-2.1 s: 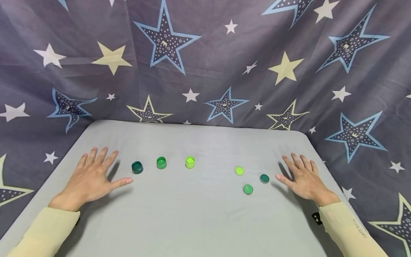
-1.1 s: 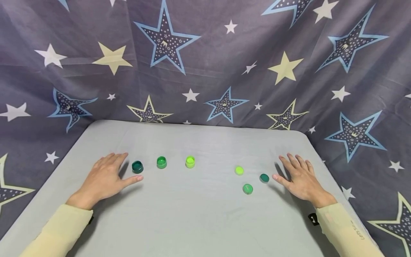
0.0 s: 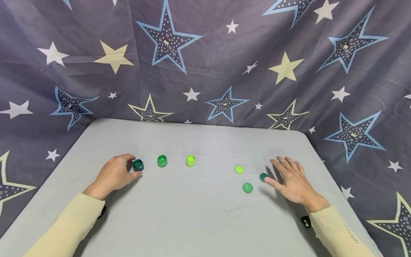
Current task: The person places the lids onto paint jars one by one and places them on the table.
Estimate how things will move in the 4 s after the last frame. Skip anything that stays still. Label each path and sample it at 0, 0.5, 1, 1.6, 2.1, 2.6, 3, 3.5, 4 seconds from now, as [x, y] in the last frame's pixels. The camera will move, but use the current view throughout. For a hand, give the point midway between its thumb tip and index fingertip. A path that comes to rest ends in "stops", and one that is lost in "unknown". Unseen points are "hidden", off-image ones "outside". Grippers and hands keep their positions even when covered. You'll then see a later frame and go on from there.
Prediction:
dark teal paint jar: [138, 166] [138, 165] [138, 165] [141, 168] [147, 173] [154, 176] [161, 178] [166, 182] [171, 184]
left hand: [134, 166] [135, 168] [136, 166] [139, 170] [145, 176] [152, 178] [158, 180] [164, 184] [169, 187]
right hand: [263, 169] [260, 170] [258, 172] [257, 174] stops

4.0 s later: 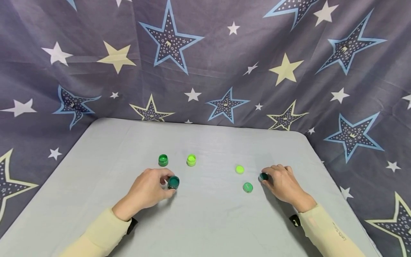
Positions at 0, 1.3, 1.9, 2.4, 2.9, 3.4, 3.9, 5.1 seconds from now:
dark teal paint jar: [173, 183] [186, 190] [190, 192] [192, 194] [195, 195] [198, 197] [199, 200] [200, 203]
dark teal jar lid: [264, 176] [251, 178] [246, 180] [240, 182] [234, 184] [228, 187] [223, 190] [211, 200]
left hand: [170, 186] [183, 192] [186, 195] [189, 196] [191, 198] [194, 200] [195, 202] [196, 206]
right hand: [256, 176] [244, 178] [238, 181] [232, 183] [226, 186] [221, 188] [216, 192] [204, 202]

